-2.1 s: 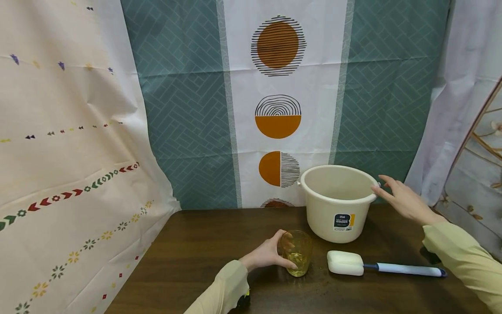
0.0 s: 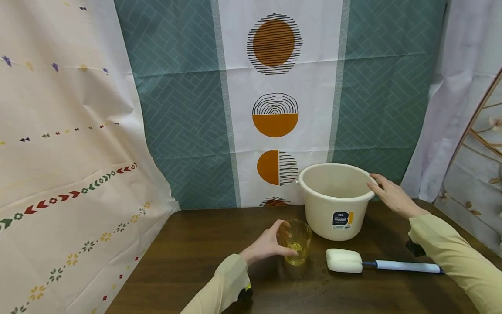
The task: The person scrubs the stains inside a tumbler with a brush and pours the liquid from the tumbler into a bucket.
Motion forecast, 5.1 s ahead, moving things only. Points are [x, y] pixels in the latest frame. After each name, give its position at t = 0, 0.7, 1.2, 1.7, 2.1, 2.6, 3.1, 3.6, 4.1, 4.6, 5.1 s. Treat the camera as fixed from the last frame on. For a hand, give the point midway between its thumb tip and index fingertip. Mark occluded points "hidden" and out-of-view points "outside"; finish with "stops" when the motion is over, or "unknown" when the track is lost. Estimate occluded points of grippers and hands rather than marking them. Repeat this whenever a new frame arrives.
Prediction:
yellow translucent tumbler: [295, 242] [291, 226] [293, 209] [292, 186] [296, 178] [299, 173] [299, 165] [300, 163] [304, 159] [311, 158] [314, 157]
left hand: [291, 240] [288, 224] [291, 205] [288, 180] [293, 173] [298, 172] [299, 164] [300, 161] [307, 158] [317, 152] [321, 155]

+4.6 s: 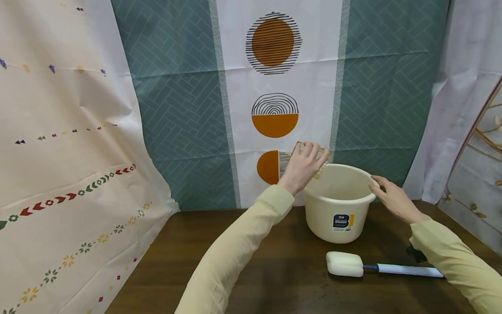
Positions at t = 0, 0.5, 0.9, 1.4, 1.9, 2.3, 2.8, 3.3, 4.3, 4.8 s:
yellow translucent tumbler: [311, 160] [313, 158] [314, 158] [307, 164] [297, 165] [292, 169] [288, 185] [281, 212] [287, 246] [292, 256]
left hand: [316, 153] [321, 156] [321, 158] [312, 158] [300, 164] [292, 166] [285, 180] [282, 205] [284, 242] [288, 251]

